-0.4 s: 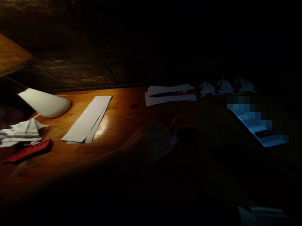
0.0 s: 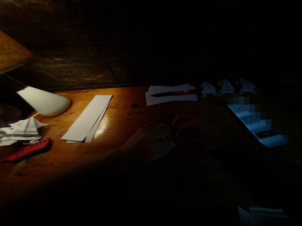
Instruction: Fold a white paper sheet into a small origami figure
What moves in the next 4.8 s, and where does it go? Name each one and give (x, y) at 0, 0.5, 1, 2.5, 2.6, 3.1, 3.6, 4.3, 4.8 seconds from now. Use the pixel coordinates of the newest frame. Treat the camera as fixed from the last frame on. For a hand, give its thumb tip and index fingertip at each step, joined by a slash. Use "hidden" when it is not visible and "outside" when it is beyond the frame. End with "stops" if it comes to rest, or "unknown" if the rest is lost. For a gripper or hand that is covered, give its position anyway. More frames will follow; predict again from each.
white folded origami paper: (175, 143) (175, 142) (177, 139) (170, 142) (170, 141) stops
left hand: (174, 145)/(173, 145) (172, 148)/(173, 146) (172, 149)/(173, 145) (166, 148)/(174, 146) (166, 149)/(172, 145) (162, 146)/(165, 141) (163, 146)/(164, 144) (163, 146)/(166, 145) (164, 147)/(164, 143)
right hand: (179, 143)/(178, 143) (180, 140)/(178, 142) (182, 133)/(177, 137) (175, 139)/(172, 136) (174, 139)/(172, 136) (172, 140)/(168, 130) (171, 140)/(171, 134) (172, 141)/(171, 135) (172, 140)/(168, 135)

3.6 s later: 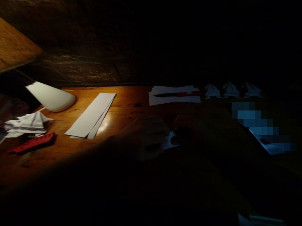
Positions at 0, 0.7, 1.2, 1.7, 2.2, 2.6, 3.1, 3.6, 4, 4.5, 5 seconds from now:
white folded origami paper: (170, 141) (169, 141) (169, 141) (169, 142) (170, 142) (171, 143) (175, 143) stops
left hand: (164, 146)/(165, 145) (164, 147)/(167, 145) (165, 148)/(165, 143) (165, 150)/(163, 150) (163, 152)/(162, 152) (162, 153)/(161, 152) (163, 152)/(178, 145) stops
right hand: (173, 141)/(172, 135) (173, 142)/(173, 136) (173, 141)/(170, 136) (173, 143)/(170, 138) (176, 143)/(174, 138) (179, 138)/(177, 140) (180, 136)/(182, 139) (181, 137)/(179, 135) (181, 138)/(181, 137) (184, 139)/(184, 137) (181, 139)/(183, 137)

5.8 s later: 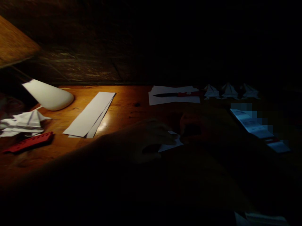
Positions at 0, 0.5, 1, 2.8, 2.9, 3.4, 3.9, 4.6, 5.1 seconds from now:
white folded origami paper: (174, 141) (170, 142) (169, 132) (170, 142) (170, 142) (171, 138) (167, 132) (171, 138) (170, 137)
left hand: (162, 156)/(180, 144) (167, 145)/(174, 143) (168, 134)/(164, 136) (168, 142)/(169, 141) (168, 142)/(169, 140) (165, 139)/(170, 138) (162, 129)/(163, 129) (167, 130)/(168, 129) (166, 129)/(167, 128)
right hand: (182, 139)/(184, 137) (175, 138)/(173, 132) (177, 134)/(178, 134) (168, 145)/(161, 132) (168, 146)/(161, 133) (169, 143)/(162, 129) (173, 131)/(175, 136) (173, 130)/(170, 127) (171, 131)/(173, 126)

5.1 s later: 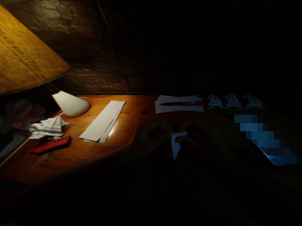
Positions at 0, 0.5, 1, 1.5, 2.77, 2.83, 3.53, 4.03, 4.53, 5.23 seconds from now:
white folded origami paper: (176, 144) (176, 139) (177, 139) (176, 137) (175, 139) (175, 139) (175, 138) (175, 140) (172, 138) (175, 143)
left hand: (172, 136)/(173, 135) (172, 134)/(173, 135) (174, 139)/(175, 136) (173, 138)/(172, 137) (173, 140)/(172, 139) (172, 140)/(172, 139) (173, 138)/(172, 138) (173, 136)/(170, 136) (175, 138)/(175, 139) (175, 144)/(166, 148)
right hand: (177, 139)/(179, 133) (179, 134)/(178, 134) (182, 133)/(180, 135) (184, 132)/(179, 136) (186, 133)/(179, 141) (187, 133)/(179, 141) (183, 134)/(179, 138) (179, 130)/(179, 134) (175, 133)/(180, 138) (175, 143)/(173, 144)

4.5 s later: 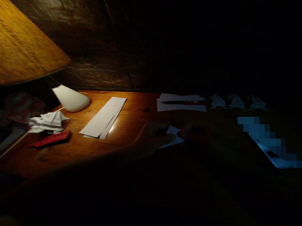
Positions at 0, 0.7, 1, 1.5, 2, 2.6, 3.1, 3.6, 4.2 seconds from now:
white folded origami paper: (174, 137) (177, 142) (173, 141) (170, 143) (170, 146) (167, 151) (167, 151) (165, 156) hidden
left hand: (176, 137)/(177, 138) (177, 144)/(167, 147) (179, 141)/(171, 143) (176, 143)/(169, 147) (177, 144)/(170, 148) (175, 145)/(168, 150) (175, 145)/(166, 150) (178, 146)/(166, 151) (177, 145)/(167, 153)
right hand: (178, 132)/(182, 138) (177, 143)/(175, 143) (186, 136)/(181, 144) (183, 145)/(181, 148) (183, 141)/(181, 145) (180, 146)/(177, 151) (179, 147)/(175, 154) (173, 157)/(168, 144) (169, 162)/(164, 150)

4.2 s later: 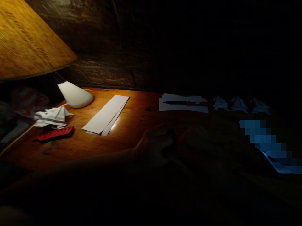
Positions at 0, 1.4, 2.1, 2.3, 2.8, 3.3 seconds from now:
white folded origami paper: hidden (178, 125) (181, 118) (181, 118) (176, 132) (180, 130)
left hand: (179, 145)/(168, 152) (172, 120)/(169, 134) (170, 120)/(166, 130) (171, 120)/(167, 131) (171, 129)/(173, 122) (174, 137)/(180, 117)
right hand: (170, 161)/(166, 149) (179, 132)/(180, 138) (188, 122)/(188, 120) (188, 122)/(188, 119) (186, 125)/(184, 122) (191, 119)/(187, 122)

